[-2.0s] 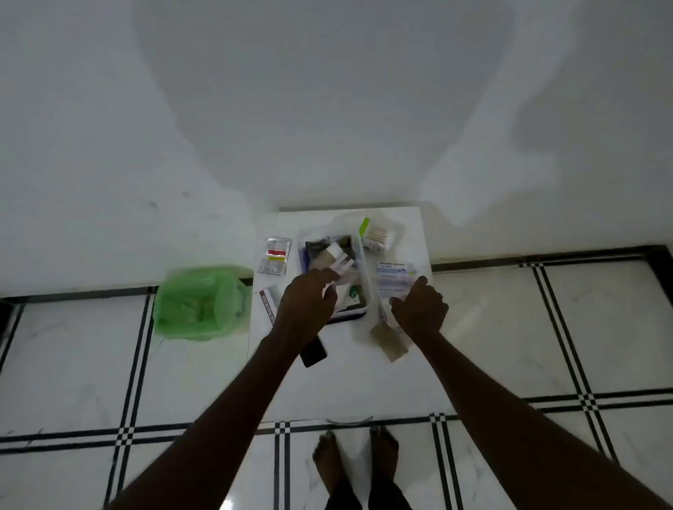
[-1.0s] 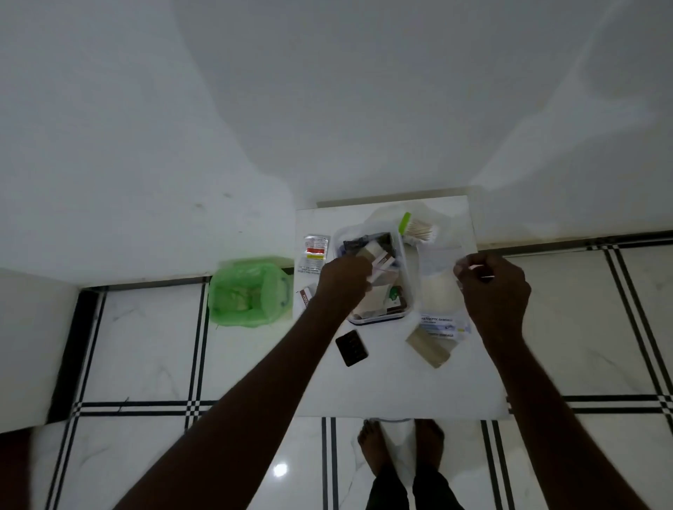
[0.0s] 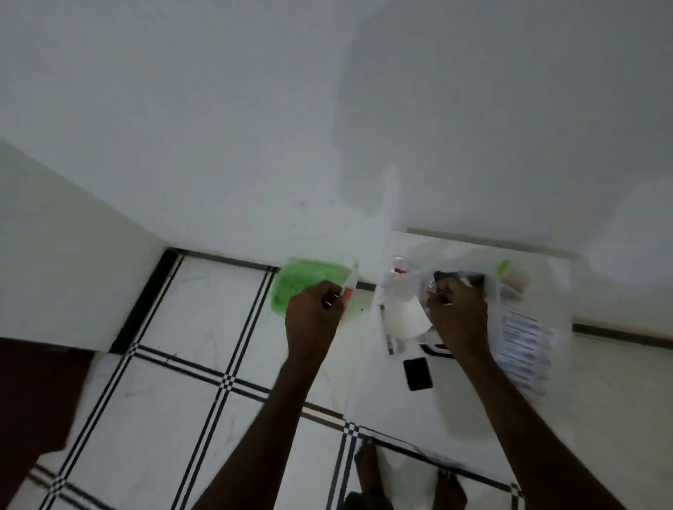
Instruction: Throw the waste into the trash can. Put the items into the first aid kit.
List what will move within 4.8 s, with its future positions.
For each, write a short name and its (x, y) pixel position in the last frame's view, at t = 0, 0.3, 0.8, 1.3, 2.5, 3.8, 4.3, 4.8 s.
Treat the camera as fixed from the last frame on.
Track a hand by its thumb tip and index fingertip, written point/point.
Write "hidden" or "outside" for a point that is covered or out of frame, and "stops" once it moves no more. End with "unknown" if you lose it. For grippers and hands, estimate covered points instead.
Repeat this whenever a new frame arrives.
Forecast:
clear plastic wrapper with white pad: (405, 310) (305, 297) (297, 294) hidden hidden hidden hidden hidden
small white and red wrapper: (349, 287) (272, 282) (284, 285) hidden hidden hidden hidden hidden
small flat black packet: (417, 373) hidden hidden hidden hidden (394, 318) (452, 269) hidden
tan bandage roll: (497, 391) (497, 391) hidden hidden (490, 381) (436, 316) stops
left hand: (345, 293)/(342, 296) (268, 286)/(268, 289) (277, 292)/(282, 289) (277, 282)/(281, 280) (450, 353)/(461, 356) (394, 316)/(393, 309) (434, 284)/(440, 278) (431, 280)/(431, 283)
right hand: (429, 293)/(431, 294) (317, 283)/(318, 287) (305, 287)/(306, 289) (294, 272)/(293, 274) (493, 379)/(508, 374) (447, 329)/(439, 310) (450, 322)/(453, 307) (446, 337)/(450, 313)

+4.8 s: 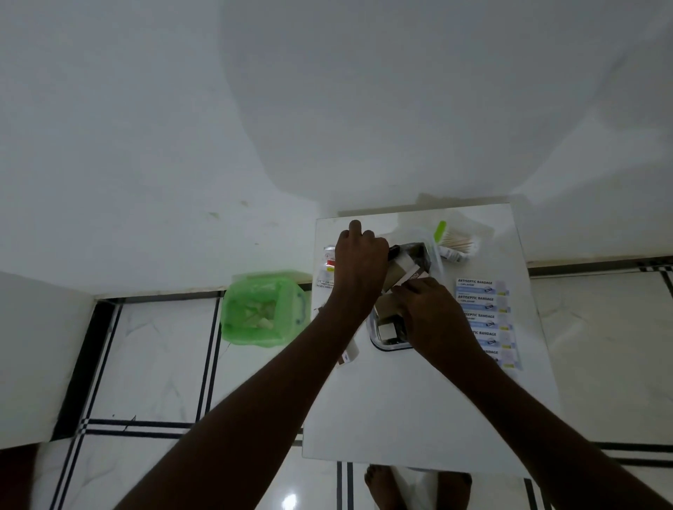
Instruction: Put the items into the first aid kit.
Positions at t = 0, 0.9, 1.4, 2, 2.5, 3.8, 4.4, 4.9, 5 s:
cotton swab pack with green top: (453, 242) (453, 242) (449, 236) (387, 269) (391, 272) stops
narrow white ointment carton: (348, 351) (348, 351) hidden hidden (323, 277) (421, 277) (424, 290) stops
sheet of blue and white adhesive bandages: (488, 321) (488, 321) (488, 321) (488, 321) (488, 321) (488, 321) (488, 321) (468, 324) (466, 324)
left hand: (368, 265)/(369, 269) (370, 257)/(374, 255) (352, 287)/(360, 270) (345, 336)/(319, 311) (338, 278)/(315, 268) (374, 279)/(372, 255) (358, 262)/(355, 247) (339, 285)/(317, 267) (339, 285)/(316, 269)
right hand: (402, 327)/(400, 298) (415, 290)/(414, 275) (452, 256)/(458, 226) (400, 286)/(383, 244) (399, 279)/(397, 244) (426, 271)/(426, 247) (479, 272)/(479, 263) (457, 322)/(504, 290) (460, 320)/(507, 287)

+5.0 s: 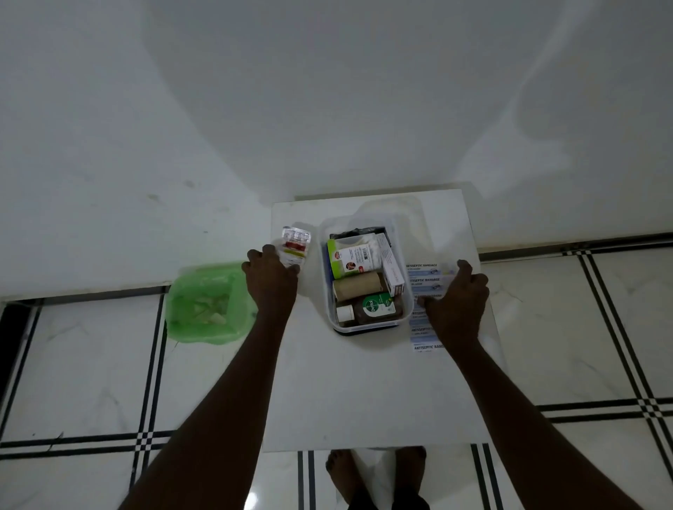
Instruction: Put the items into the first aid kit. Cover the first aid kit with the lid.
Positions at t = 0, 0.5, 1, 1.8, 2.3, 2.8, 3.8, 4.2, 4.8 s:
silver pill strip with red stripe: (294, 245) (294, 247) (365, 293) hidden hidden hidden hidden hidden hidden
sheet of blue and white adhesive bandages: (426, 303) (431, 290) (420, 267) (356, 286) (342, 285) (342, 285) hidden hidden hidden
black lid with first aid label: (368, 331) (368, 331) (368, 331) (368, 331) (369, 327) (450, 244) (356, 272) stops
clear plastic first aid box: (365, 274) (365, 274) (365, 274) (365, 274) (360, 270) (348, 278) (363, 275) stops
left hand: (297, 271)/(272, 255) (288, 263)/(284, 261) (368, 296)/(347, 284) (351, 276)/(324, 234) (318, 281)/(319, 281) (308, 292)/(315, 287) (322, 267)/(315, 252) (327, 264)/(316, 264) (324, 223)/(318, 232)
right hand: (418, 302)/(460, 268) (441, 274)/(453, 271) (437, 238)/(441, 232) (403, 255)/(408, 238) (406, 306)/(406, 308) (441, 253)/(456, 231) (399, 260)/(409, 253) (396, 262)/(402, 264) (372, 213)/(380, 222)

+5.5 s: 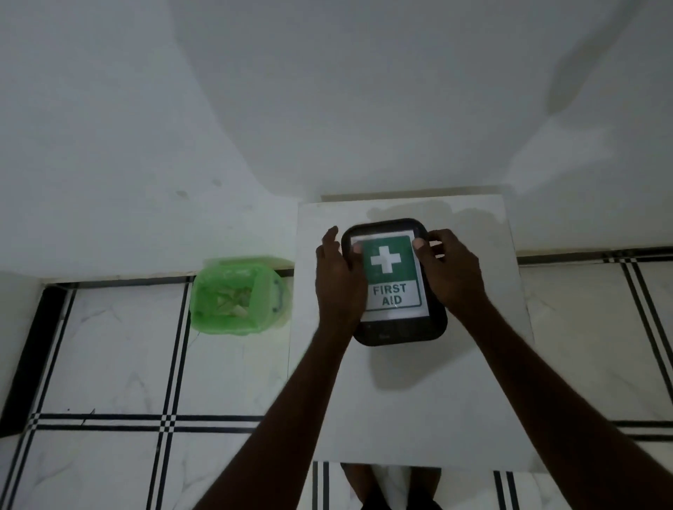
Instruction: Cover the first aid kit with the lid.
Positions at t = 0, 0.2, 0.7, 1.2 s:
black lid with first aid label: (393, 282) (391, 284) (397, 275) (415, 248)
clear plastic first aid box: (393, 286) (390, 287) (396, 279) (409, 252)
left hand: (354, 244)/(336, 227) (363, 261)/(338, 231) (360, 253)/(344, 231) (380, 256)/(379, 241)
right hand: (418, 238)/(425, 239) (424, 257)/(422, 269) (432, 253)/(427, 262) (435, 240)/(432, 241)

